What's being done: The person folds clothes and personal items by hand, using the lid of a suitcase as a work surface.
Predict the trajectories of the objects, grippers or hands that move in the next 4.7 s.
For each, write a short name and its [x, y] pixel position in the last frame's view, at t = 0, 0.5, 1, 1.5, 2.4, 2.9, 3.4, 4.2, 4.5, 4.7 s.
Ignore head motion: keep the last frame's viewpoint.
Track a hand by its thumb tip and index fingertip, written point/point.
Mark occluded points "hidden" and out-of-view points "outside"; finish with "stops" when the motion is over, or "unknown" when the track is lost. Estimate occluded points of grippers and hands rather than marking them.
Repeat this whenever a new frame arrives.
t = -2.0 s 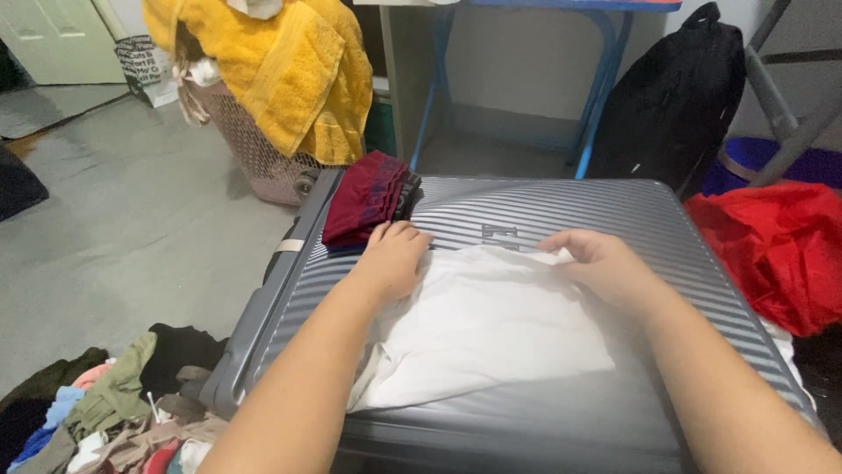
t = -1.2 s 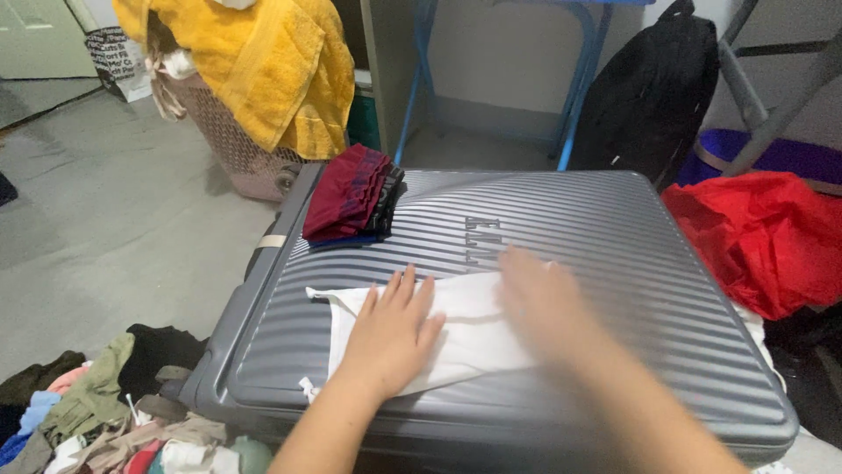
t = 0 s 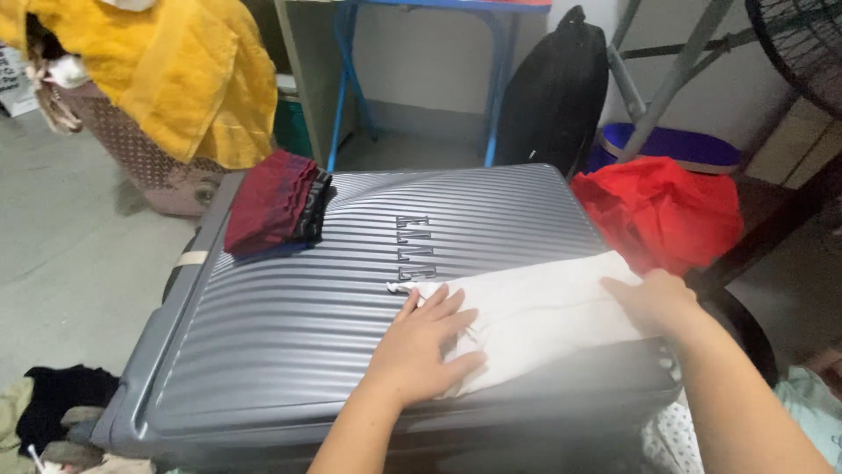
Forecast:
white garment: [533, 316] [529, 314] [476, 329] [483, 327] [468, 330] [466, 360] outside outside outside outside
left hand: [481, 363]/[473, 316] [478, 365]/[455, 296] [473, 363]/[428, 270] [450, 371]/[420, 273] [456, 362]/[456, 314] [414, 335]/[469, 343] outside outside/[634, 468] outside/[603, 465] [546, 463]/[552, 437]
right hand: [603, 284]/[642, 278] [580, 251]/[597, 245] [494, 307]/[507, 270] [462, 335]/[482, 295] [487, 309]/[515, 286] [507, 389]/[503, 371] outside outside outside outside/[740, 469]

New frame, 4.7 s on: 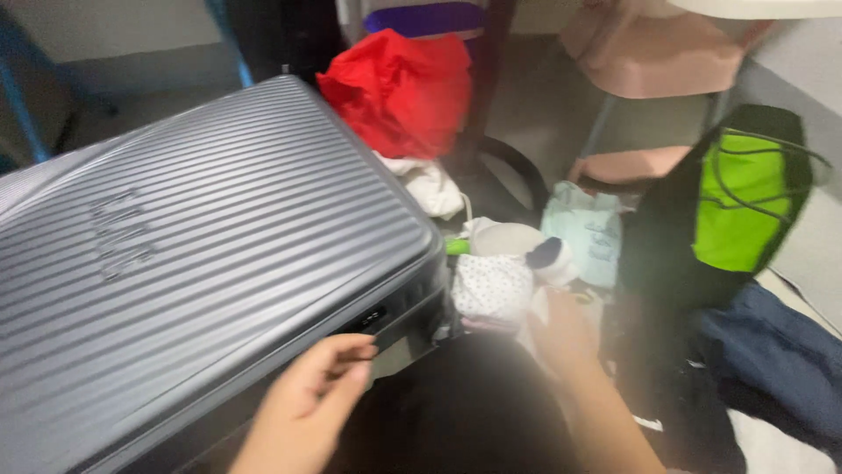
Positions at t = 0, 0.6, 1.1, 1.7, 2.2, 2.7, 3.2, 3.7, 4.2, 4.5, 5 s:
white garment: [559, 327] [577, 325] stops
small bright green packet: [457, 246] [457, 246] [457, 246] [457, 246] [454, 241] [451, 247] [437, 230] [440, 223] hidden hidden hidden
left hand: [363, 371]/[370, 343] [186, 330]/[184, 292] [95, 374]/[62, 362] [241, 346]/[196, 303] [366, 285]/[334, 239] [369, 286]/[334, 241] [368, 280]/[332, 236] [369, 267]/[334, 226] [219, 363]/[187, 327] outside outside
right hand: [528, 307]/[544, 287] [609, 265]/[551, 244] [563, 243]/[512, 222] [474, 244]/[474, 233] [461, 259]/[452, 250] [459, 251]/[453, 247] [449, 228]/[449, 229] [452, 200]/[442, 185] [257, 294]/[247, 257] [95, 397]/[77, 335] [79, 463]/[42, 392]

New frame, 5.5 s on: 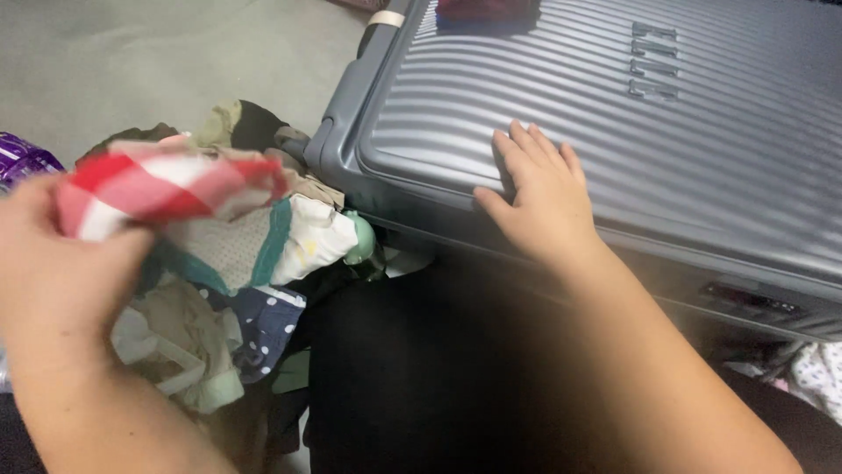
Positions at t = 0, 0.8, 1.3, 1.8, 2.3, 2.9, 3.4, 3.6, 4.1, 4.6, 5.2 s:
red and white checkered cloth: [164, 188] [718, 183] [704, 188] [728, 218] [724, 218] [779, 220] [774, 245] [810, 222] [705, 186] [636, 228] [621, 229]
left hand: [162, 221]/[101, 185] [673, 205]/[642, 139] [692, 200]/[699, 174] [757, 185]/[714, 119] [646, 124]/[661, 124] [740, 126]/[726, 102] [688, 215]/[699, 200] [841, 103]/[820, 92] outside [464, 2]/[470, 7] [447, 54]/[462, 82]
right hand: [480, 193]/[500, 133] [750, 182]/[721, 143] [752, 193]/[812, 160] outside/[782, 155] outside [709, 211]/[737, 149] outside outside outside outside outside

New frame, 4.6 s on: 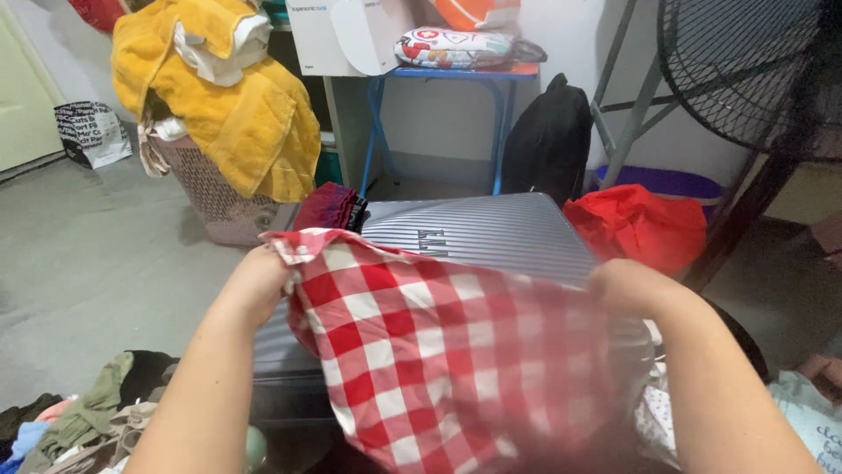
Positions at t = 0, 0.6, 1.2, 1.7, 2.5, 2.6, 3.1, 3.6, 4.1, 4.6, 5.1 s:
red and white checkered cloth: [454, 355] [457, 358] [439, 347] [583, 371] outside outside outside hidden hidden hidden hidden
white dotted underwear with teal trim: [190, 423] [190, 423] [190, 423] [190, 423] [190, 423] [190, 423] [190, 423] [190, 423] [190, 423] outside [289, 410]
left hand: [302, 251]/[309, 250] [301, 279]/[319, 291] [372, 290]/[355, 264] [550, 378]/[549, 356] [551, 448]/[555, 411] [561, 460]/[567, 430] outside [553, 399]/[558, 365] [214, 415]/[205, 395] outside [307, 371]/[306, 365]
right hand: [590, 305]/[584, 291] [598, 280]/[597, 274] [518, 350]/[506, 332] [653, 399]/[635, 355] outside outside outside [638, 335]/[633, 314] [330, 352]/[333, 314] [325, 377]/[323, 329] [351, 374]/[345, 357]

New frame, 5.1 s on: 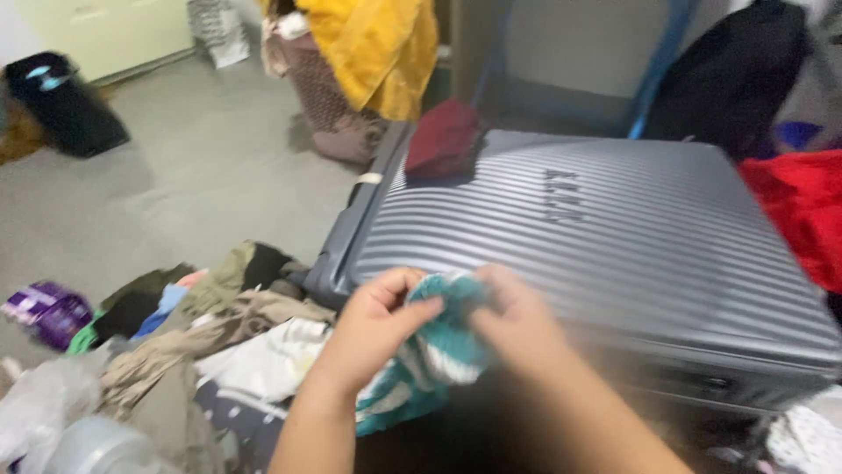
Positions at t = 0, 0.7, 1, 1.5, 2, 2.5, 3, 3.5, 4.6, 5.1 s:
white dotted underwear with teal trim: [428, 345] [543, 302] [574, 343] [609, 289] [640, 352] [600, 332] [618, 310] [765, 100] [553, 253] [550, 243]
left hand: [427, 303]/[426, 297] [433, 206]/[442, 200] [544, 225]/[549, 193] [580, 300]/[589, 278] [549, 273]/[559, 248] [471, 245]/[511, 228] [439, 204]/[442, 196] [568, 7]/outside [438, 338]/[441, 322] [401, 265]/[404, 256]
right hand: [467, 315]/[462, 296] [659, 223]/[670, 202] [548, 286]/[548, 241] [680, 232]/[670, 214] [669, 293]/[641, 279] [775, 256]/[738, 233] [748, 245]/[748, 204] outside [649, 269]/[632, 249] [701, 262]/[710, 259]

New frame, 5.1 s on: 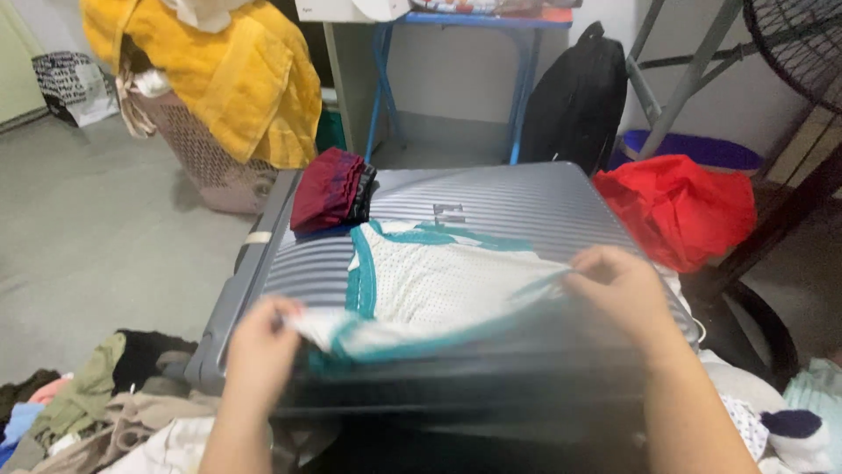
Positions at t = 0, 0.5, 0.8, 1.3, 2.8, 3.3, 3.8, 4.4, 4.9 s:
white dotted underwear with teal trim: [434, 290] [435, 301] [420, 292] [454, 220] [466, 291] [465, 289] [464, 285] [460, 279] [459, 279]
left hand: [296, 331]/[299, 320] [344, 327]/[335, 314] [314, 271]/[326, 275] [306, 165]/[278, 154] [336, 359]/[325, 350] [347, 330]/[342, 320] [348, 347]/[352, 333] [347, 305]/[339, 298] [344, 331]/[349, 312]
right hand: [570, 280]/[578, 276] [578, 321]/[563, 317] [590, 256]/[567, 248] [630, 163]/[657, 149] [629, 341]/[628, 325] [600, 304]/[607, 301] [598, 323]/[586, 311] [580, 284]/[581, 279] [584, 298]/[578, 286]

